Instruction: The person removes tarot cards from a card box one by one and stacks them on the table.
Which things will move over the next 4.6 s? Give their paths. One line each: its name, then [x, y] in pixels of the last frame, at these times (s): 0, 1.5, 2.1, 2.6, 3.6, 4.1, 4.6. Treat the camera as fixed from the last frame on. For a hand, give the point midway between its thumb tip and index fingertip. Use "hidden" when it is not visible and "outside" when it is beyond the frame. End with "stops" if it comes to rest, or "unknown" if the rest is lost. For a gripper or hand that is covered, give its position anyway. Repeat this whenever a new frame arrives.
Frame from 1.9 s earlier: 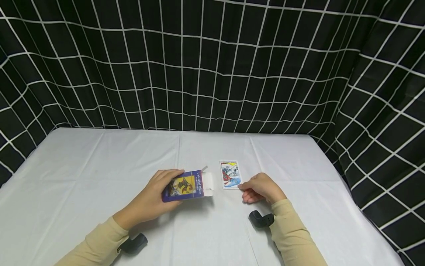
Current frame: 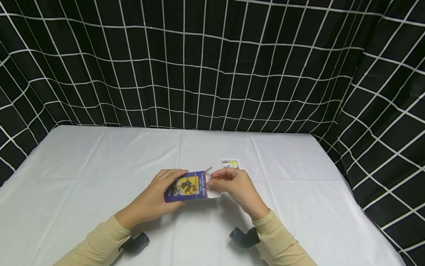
tarot card with yellow coins: hidden [212, 184] [214, 185] [216, 183] [221, 181] [223, 180] [225, 180]
right hand: [219, 176] [226, 173] [228, 173] [233, 171] [241, 167] [243, 166] [246, 166]

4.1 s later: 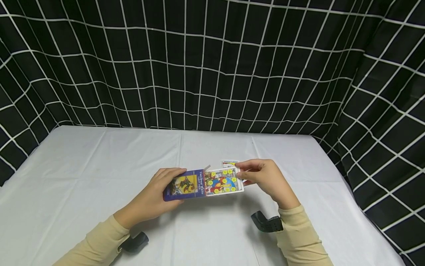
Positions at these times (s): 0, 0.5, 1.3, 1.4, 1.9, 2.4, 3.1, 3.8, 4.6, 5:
tarot card with yellow coins: [223, 181] [225, 181] [230, 178] [231, 178] [236, 168] [237, 168] [238, 164] [234, 164] [233, 170] [234, 169]
right hand: [243, 167] [246, 167] [253, 164] [254, 164] [259, 159] [259, 161] [258, 166] [251, 170] [249, 176] [247, 176]

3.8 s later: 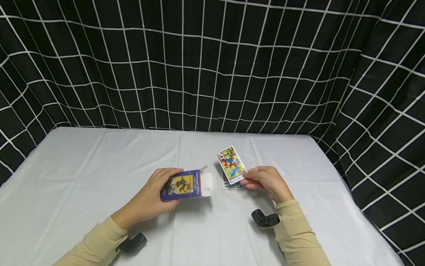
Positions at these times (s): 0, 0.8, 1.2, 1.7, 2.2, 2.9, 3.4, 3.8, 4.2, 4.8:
tarot card with yellow coins: [232, 165] [231, 170] [232, 170] [232, 170] [231, 172] [231, 175] [232, 174] [230, 172] stops
right hand: [250, 171] [247, 176] [246, 176] [245, 178] [246, 181] [248, 184] [248, 175] [239, 174] [239, 176] [237, 172]

